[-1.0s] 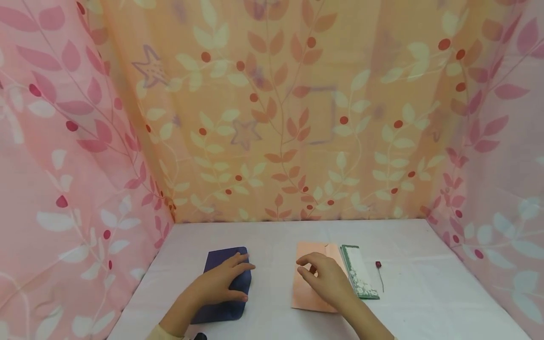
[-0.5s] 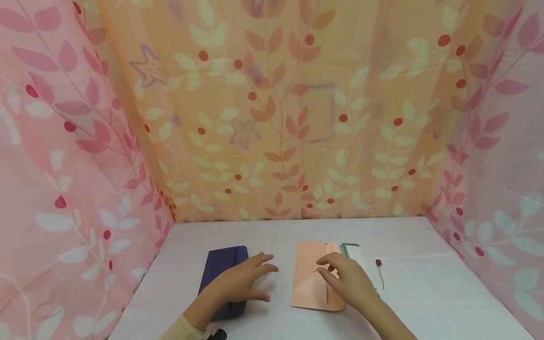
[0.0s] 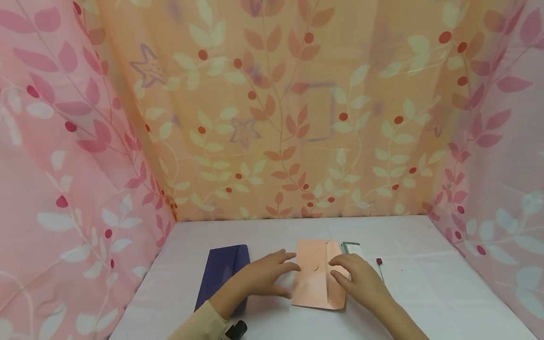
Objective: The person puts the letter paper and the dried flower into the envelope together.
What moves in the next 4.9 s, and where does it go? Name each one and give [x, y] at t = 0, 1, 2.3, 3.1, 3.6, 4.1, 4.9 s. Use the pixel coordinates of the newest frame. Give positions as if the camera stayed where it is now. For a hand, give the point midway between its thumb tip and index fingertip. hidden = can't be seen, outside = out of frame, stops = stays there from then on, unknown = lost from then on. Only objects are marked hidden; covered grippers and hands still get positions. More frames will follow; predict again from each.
left hand: [295, 286] [318, 281] [326, 285] [317, 282] stops
right hand: [330, 271] [337, 272] [338, 282] [338, 282] [337, 278] [359, 259] [365, 270]

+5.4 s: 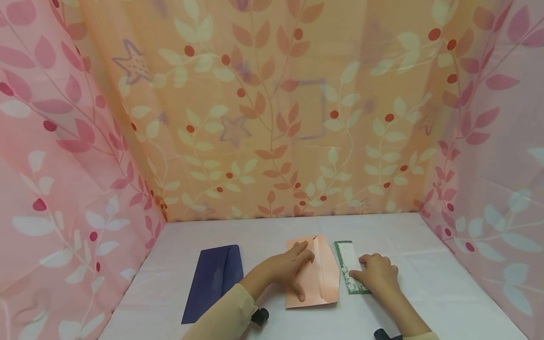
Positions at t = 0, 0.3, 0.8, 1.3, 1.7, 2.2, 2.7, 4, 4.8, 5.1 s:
green-bordered letter paper: [351, 267] [351, 267] [352, 267] [356, 272] [358, 272] [360, 263] [355, 257] [339, 269] [328, 271] [325, 271]
right hand: [356, 269] [356, 269] [356, 269] [360, 270] [362, 269] [363, 260] [357, 247] [340, 257] [327, 264] [326, 265]

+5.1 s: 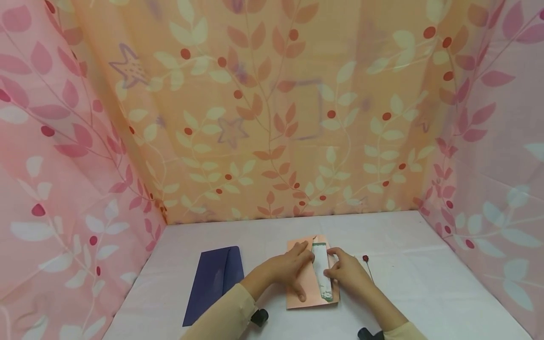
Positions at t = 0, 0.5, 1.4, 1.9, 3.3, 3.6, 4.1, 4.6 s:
right hand: [326, 264] [321, 265] [316, 266] [312, 266] [312, 268] [317, 267] [325, 266] [332, 261]

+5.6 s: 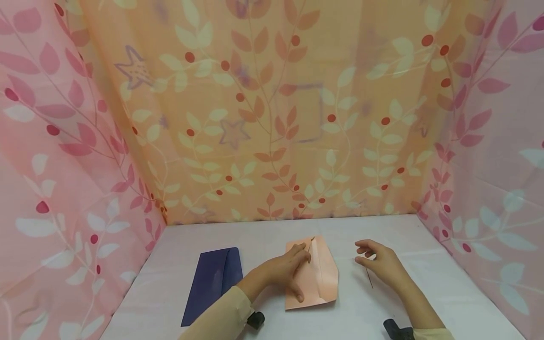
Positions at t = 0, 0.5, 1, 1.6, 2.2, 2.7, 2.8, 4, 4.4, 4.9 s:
dried red flower: [366, 268] [366, 268] [366, 268] [366, 267] [368, 267] [366, 261] [364, 260] [339, 260] [325, 261] [313, 262]
right hand: [356, 253] [364, 257] [366, 263] [364, 265] [365, 264] [363, 258] [362, 257] [339, 256] [325, 256] [313, 260]

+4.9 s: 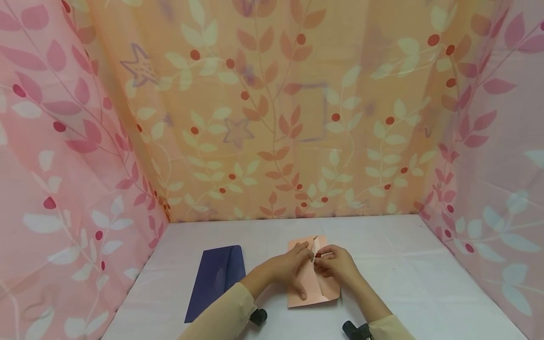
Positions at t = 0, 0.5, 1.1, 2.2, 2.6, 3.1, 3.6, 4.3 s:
right hand: [316, 259] [314, 256] [311, 258] [308, 261] [308, 262] [308, 263] [314, 267] [324, 269]

